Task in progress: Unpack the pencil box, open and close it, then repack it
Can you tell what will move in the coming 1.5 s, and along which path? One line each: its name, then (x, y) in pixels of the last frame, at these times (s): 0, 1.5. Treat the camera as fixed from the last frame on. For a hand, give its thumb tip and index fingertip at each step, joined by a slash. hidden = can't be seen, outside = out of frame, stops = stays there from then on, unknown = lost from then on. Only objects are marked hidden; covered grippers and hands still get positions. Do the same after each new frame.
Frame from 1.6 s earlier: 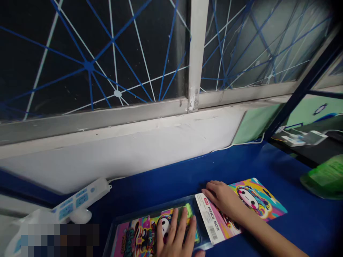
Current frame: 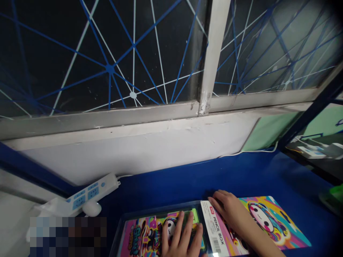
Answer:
colorful cardboard backing card: (253, 227) (221, 225)
left hand: (206, 251)/(201, 226) outside/(152, 237)
right hand: (210, 197)/(215, 207) (184, 202)/(188, 191)

